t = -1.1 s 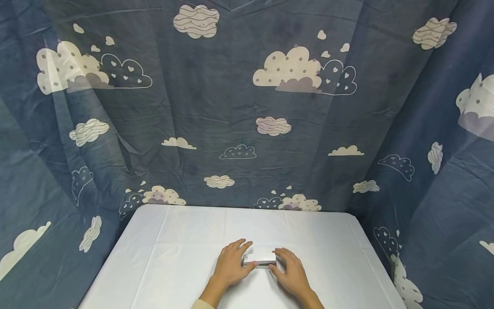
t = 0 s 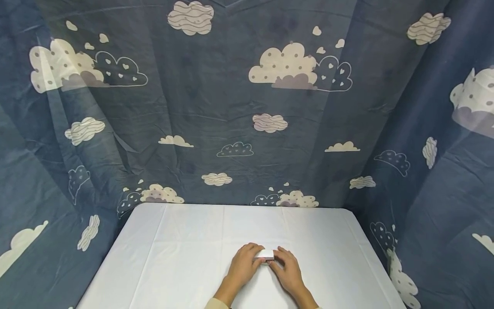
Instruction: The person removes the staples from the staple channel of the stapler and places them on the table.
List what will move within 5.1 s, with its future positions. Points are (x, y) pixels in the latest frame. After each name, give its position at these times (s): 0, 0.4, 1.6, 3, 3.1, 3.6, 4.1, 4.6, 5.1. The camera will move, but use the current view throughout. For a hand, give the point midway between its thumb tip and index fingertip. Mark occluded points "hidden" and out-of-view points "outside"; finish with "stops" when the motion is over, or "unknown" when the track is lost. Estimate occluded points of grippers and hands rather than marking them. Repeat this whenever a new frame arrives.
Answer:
white stapler: (263, 256) (263, 256) (258, 256) (251, 258) (251, 258) (246, 257) stops
left hand: (271, 252) (271, 252) (263, 245) (250, 243) (249, 244) (239, 246) (233, 250) (232, 248) (251, 253)

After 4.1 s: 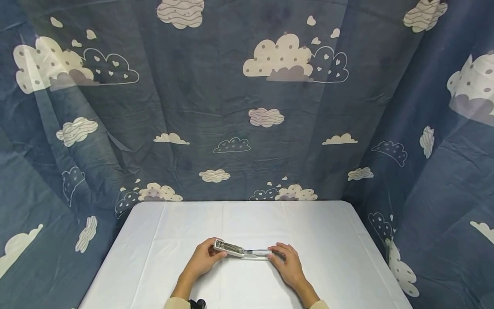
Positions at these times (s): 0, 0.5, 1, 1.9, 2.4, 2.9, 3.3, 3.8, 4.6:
white stapler: (245, 253) (244, 253) (245, 253) (255, 254) stops
left hand: (233, 246) (232, 244) (251, 249) (259, 251) stops

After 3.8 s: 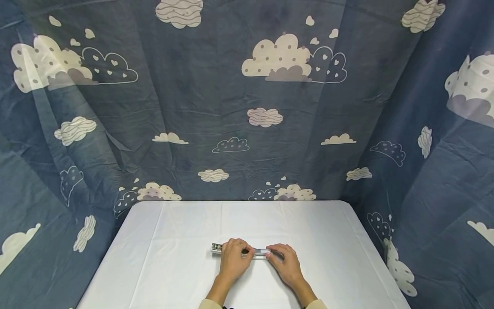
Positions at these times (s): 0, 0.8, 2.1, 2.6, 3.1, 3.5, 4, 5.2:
white stapler: (255, 256) (253, 255) (242, 253) stops
strip of staples: (256, 251) (255, 249) (233, 243) (220, 239) (207, 239) (202, 243) (201, 250) (200, 253)
left hand: (260, 249) (258, 247) (237, 241) (224, 239) (211, 239) (206, 243) (205, 248) (203, 252)

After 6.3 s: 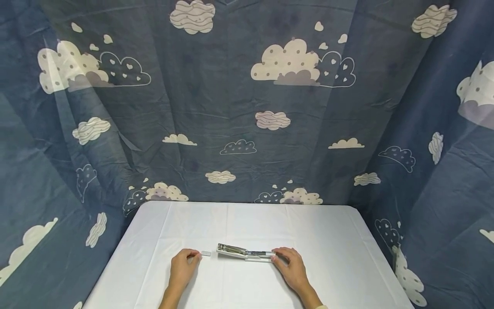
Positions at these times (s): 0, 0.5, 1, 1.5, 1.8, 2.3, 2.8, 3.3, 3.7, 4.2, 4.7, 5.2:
white stapler: (246, 254) (246, 254) (248, 254) (253, 255) (250, 252) (256, 255) (258, 256) (257, 255) (257, 255) (259, 255) (257, 255) (252, 254)
left hand: (208, 253) (216, 245) (239, 240) (256, 243) (265, 247) (272, 254) (274, 255) (274, 253) (275, 252) (276, 252) (274, 252) (268, 250)

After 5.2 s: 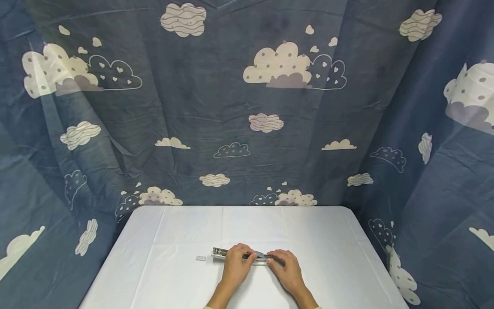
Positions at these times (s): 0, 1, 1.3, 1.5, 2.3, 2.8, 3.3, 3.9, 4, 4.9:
strip of staples: (259, 254) (245, 246) (236, 244) (232, 244) (212, 243) (201, 241) (191, 248) (190, 251) (189, 251) (189, 256)
left hand: (263, 252) (248, 245) (241, 243) (236, 242) (216, 242) (205, 242) (194, 247) (192, 250) (193, 251) (192, 254)

